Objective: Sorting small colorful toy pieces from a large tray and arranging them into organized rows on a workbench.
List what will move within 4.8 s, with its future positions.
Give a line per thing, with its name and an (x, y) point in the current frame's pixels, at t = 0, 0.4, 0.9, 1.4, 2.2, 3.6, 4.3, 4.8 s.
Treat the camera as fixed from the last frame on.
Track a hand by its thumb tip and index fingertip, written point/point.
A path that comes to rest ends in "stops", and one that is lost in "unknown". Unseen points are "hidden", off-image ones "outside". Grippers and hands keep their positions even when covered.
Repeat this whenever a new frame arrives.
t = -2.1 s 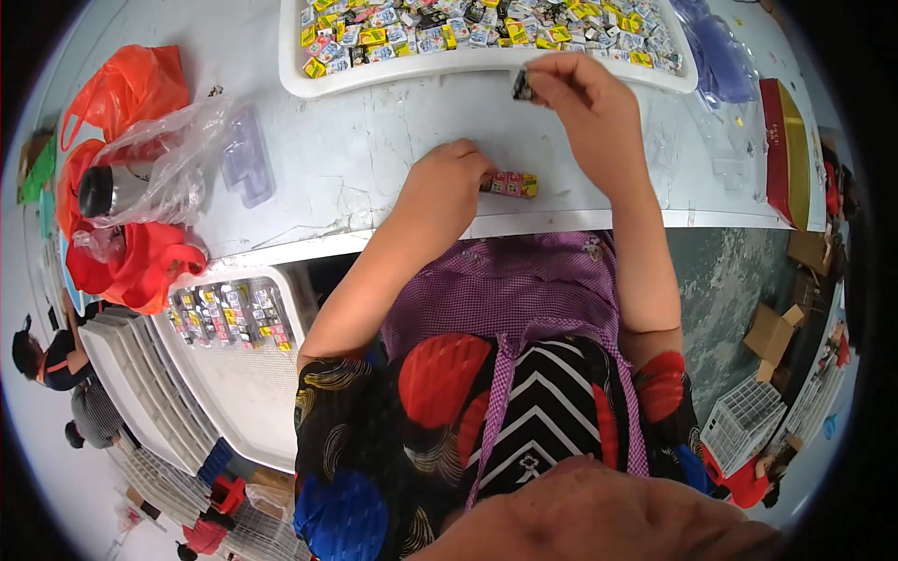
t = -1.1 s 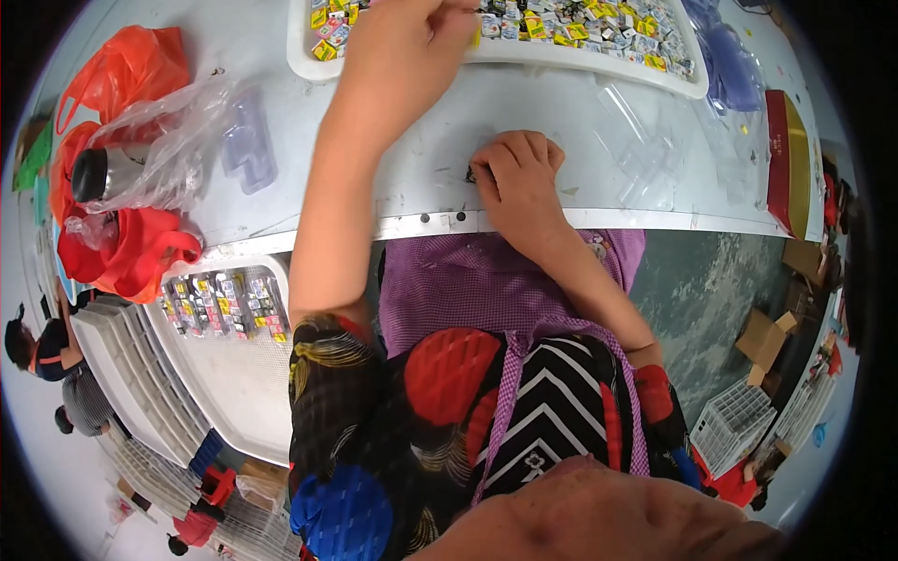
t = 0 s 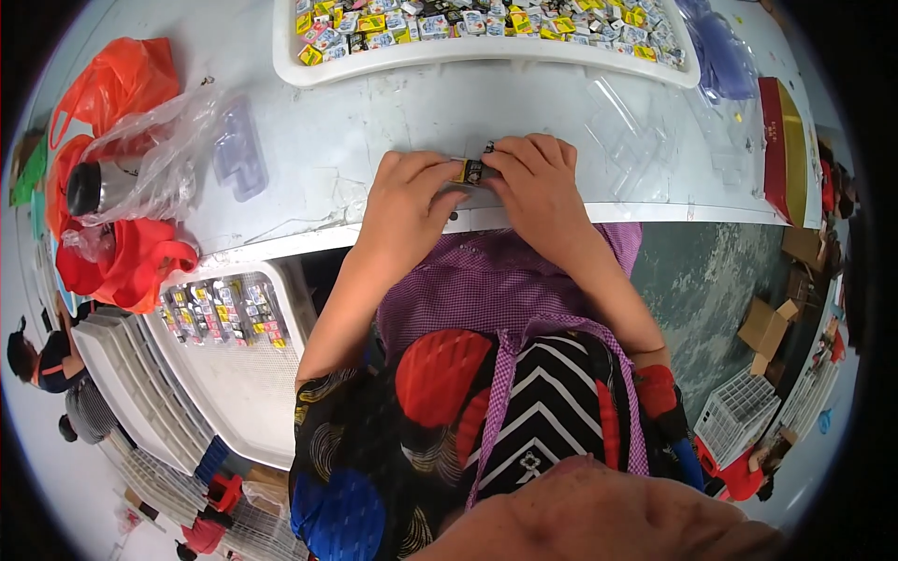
small yellow toy piece: hidden hidden hidden hidden hidden (632, 125) (587, 166) hidden
left hand: (452, 195)/(458, 169) (464, 194)/(469, 171) (470, 190)/(471, 165) (468, 183)/(467, 164) (440, 174)/(457, 151) (445, 141)/(450, 130) (361, 109)/(380, 89) outside
right hand: (493, 184)/(489, 159) (496, 172)/(487, 159) (497, 175)/(488, 150) (496, 178)/(487, 151) (599, 97)/(607, 72) (615, 78)/(599, 51) (567, 126)/(556, 102) (636, 14)/outside

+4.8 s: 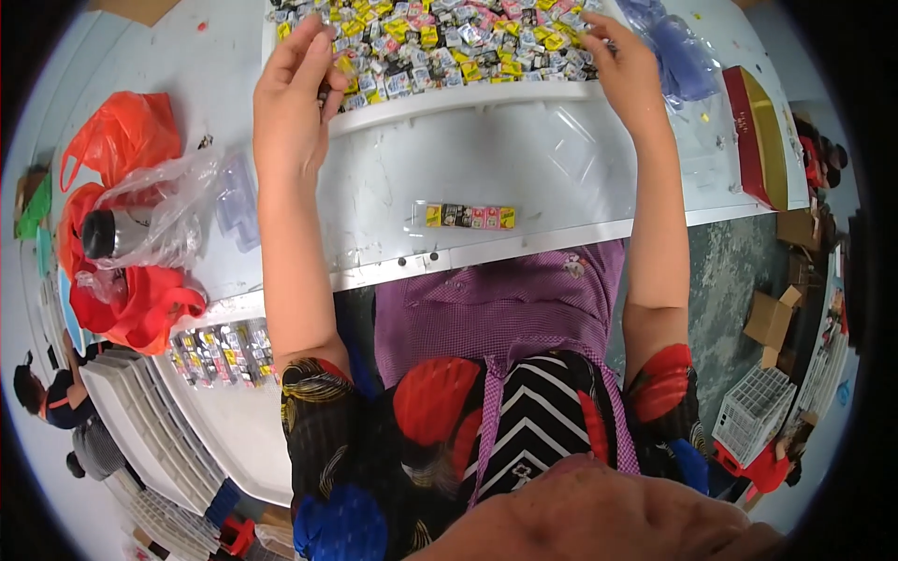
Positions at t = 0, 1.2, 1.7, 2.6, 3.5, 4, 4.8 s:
small yellow toy piece: hidden hidden (631, 79) hidden hidden (535, 194) (530, 176)
small white toy piece: hidden hidden hidden (506, 191) (349, 193) (272, 201) (272, 201)
left hand: (324, 39)/(321, 24) (490, 95)/(489, 79) (419, 214)/(414, 200) (421, 239)/(421, 203) (379, 182)/(397, 157) (411, 183)/(416, 158) (454, 191)/(459, 180)
right hand: (584, 36)/(586, 20) (598, 44)/(598, 44) (625, 43)/(619, 39) (506, 183)/(501, 170) (481, 178)/(484, 172) (514, 157)/(511, 149) (533, 160)/(515, 151)

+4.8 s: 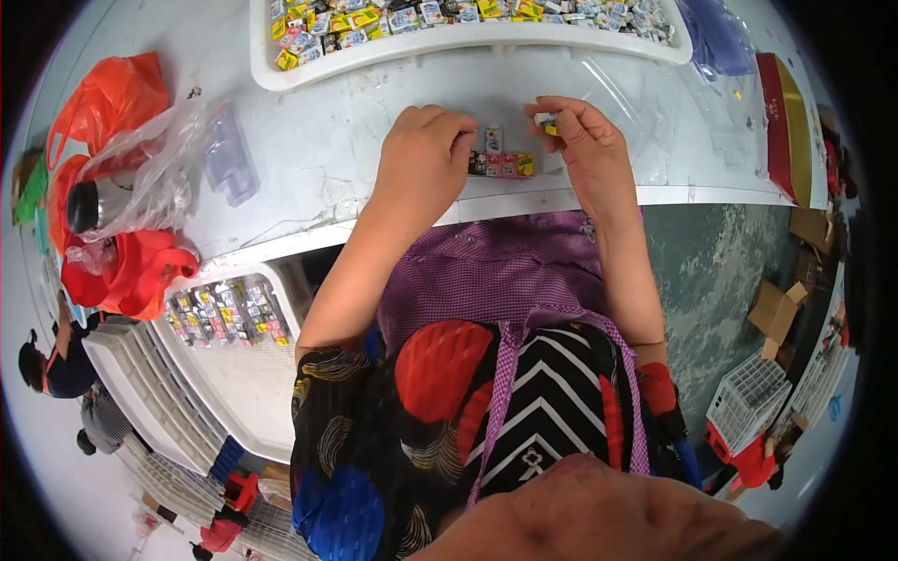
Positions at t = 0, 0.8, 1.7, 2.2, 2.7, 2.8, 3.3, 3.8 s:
clear plastic blister tray: (488, 158) (488, 158) (457, 146) (429, 149) (282, 158) stops
clear plastic blister tray: hidden hidden hidden hidden (607, 104) (607, 104) (620, 120) (486, 141)
small yellow toy piece: hidden hidden (440, 155) (407, 171) (288, 188) stops
small yellow toy piece: (551, 129) hidden hidden hidden hidden hidden hidden (603, 150)
left hand: (466, 140)/(472, 128) (449, 152)/(455, 130) (452, 161)/(458, 121) (387, 135)/(383, 136) (250, 187)/(236, 182) (280, 174)/(266, 163) (613, 175)/(616, 157) (421, 156)/(430, 136)
right hand: (556, 113)/(536, 101) (481, 140)/(471, 128) (516, 178)/(486, 157) (614, 151)/(607, 125) (614, 122)/(629, 102) (616, 118)/(631, 99) (653, 140)/(659, 117) (604, 144)/(597, 123)

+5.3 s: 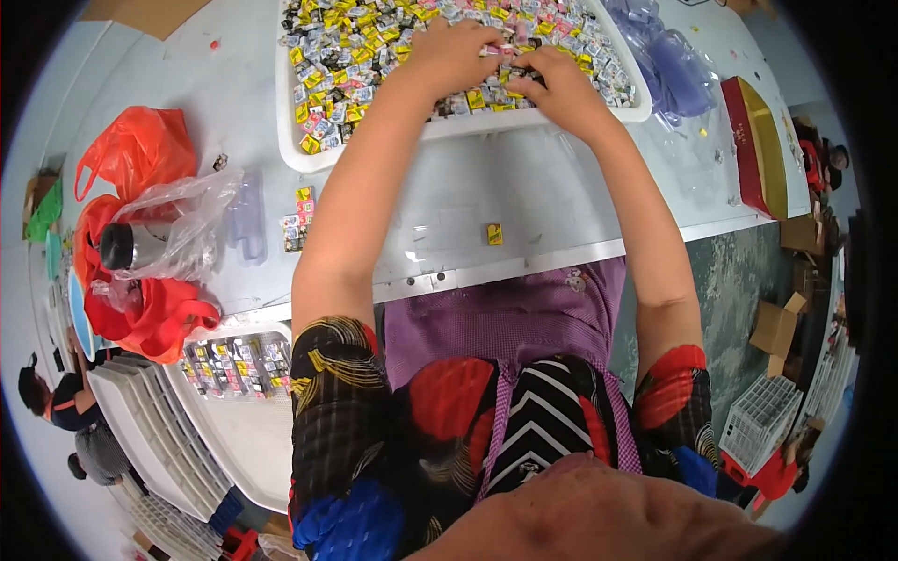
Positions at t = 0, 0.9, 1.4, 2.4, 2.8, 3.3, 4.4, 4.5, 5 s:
left hand: (493, 57)/(494, 36) (339, 15)/(370, 18) (457, 223)/(453, 198) (440, 227)/(442, 212) (451, 232)/(448, 225) (437, 217)/(438, 206) (430, 239)/(432, 231) (435, 239)/(438, 234) (423, 206)/(438, 212)
right hand: (508, 85)/(515, 64) (521, 157)/(515, 122) (491, 248)/(481, 222) (485, 230)/(471, 230) (482, 245)/(478, 226) (476, 249)/(471, 228) (474, 239)/(459, 240) (474, 239)/(461, 236) (472, 237)/(471, 228)

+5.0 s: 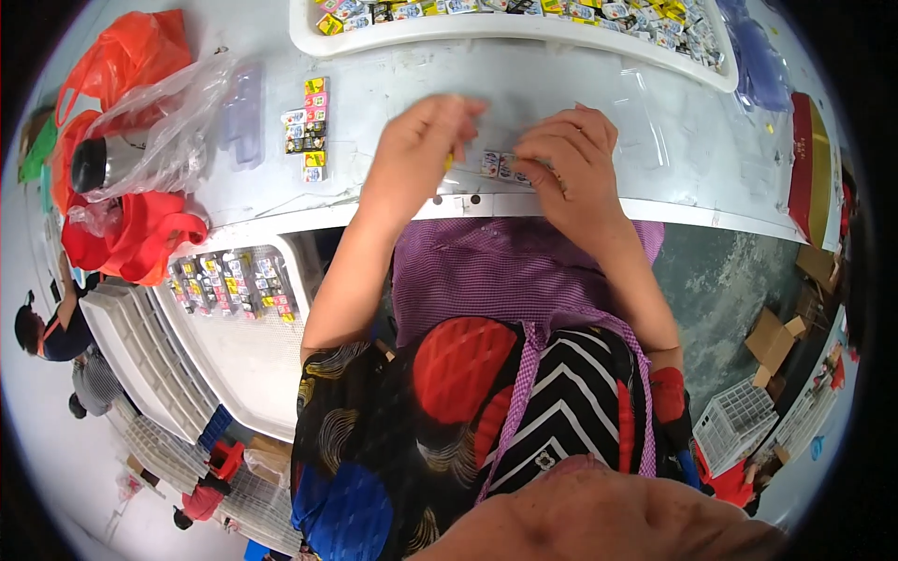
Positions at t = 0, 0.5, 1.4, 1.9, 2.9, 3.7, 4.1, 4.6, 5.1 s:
left hand: (465, 116)/(480, 127) (385, 67)/(427, 57) (388, 131)/(389, 101) (439, 154)/(440, 135) (457, 162)/(443, 164) (446, 31)/(438, 28) outside outside (488, 127)/(498, 117)
right hand: (518, 162)/(520, 152) (454, 164)/(442, 141) (446, 130)/(439, 115) (489, 171)/(488, 145) (482, 171)/(476, 148) (595, 46)/(609, 18) (593, 8)/outside (570, 108)/(572, 94) (544, 147)/(532, 136)

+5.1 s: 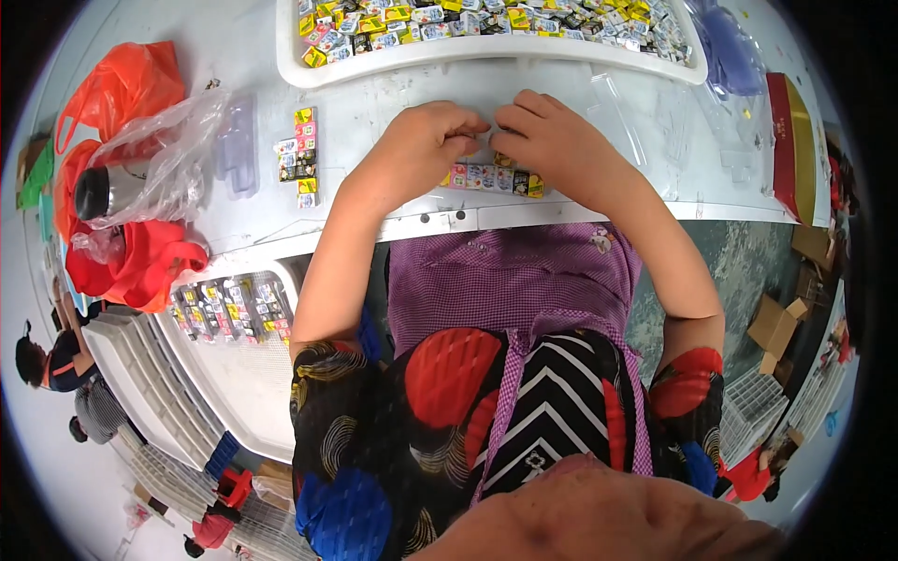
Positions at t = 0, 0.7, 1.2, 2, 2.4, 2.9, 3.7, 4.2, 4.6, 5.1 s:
clear plastic blister tray: (485, 174) (485, 174) (485, 174) (485, 174) (485, 174) (490, 166) (306, 156) (330, 152) stops
clear plastic blister tray: hidden hidden hidden hidden hidden hidden hidden (621, 102) (629, 117) (560, 137)
small yellow toy piece: (535, 185) (535, 185) (535, 185) (535, 185) (535, 185) (535, 176) (301, 116) (333, 110) stops
left hand: (466, 145)/(476, 134) (467, 150)/(479, 140) (451, 157)/(460, 141) (447, 49)/(455, 46) (497, 76)/(492, 71) (477, 133)/(469, 128) (277, 165)/(275, 172) (254, 154)/(243, 152) (281, 154)/(269, 142) (527, 173)/(528, 124)
right hand: (522, 159)/(509, 150) (526, 164)/(523, 129) (491, 168)/(476, 139) (473, 231)/(479, 149) (596, 152)/(555, 105) (530, 180)/(524, 121) (547, 173)/(526, 121) (542, 174)/(541, 131) (627, 152)/(641, 129) (547, 178)/(544, 181)

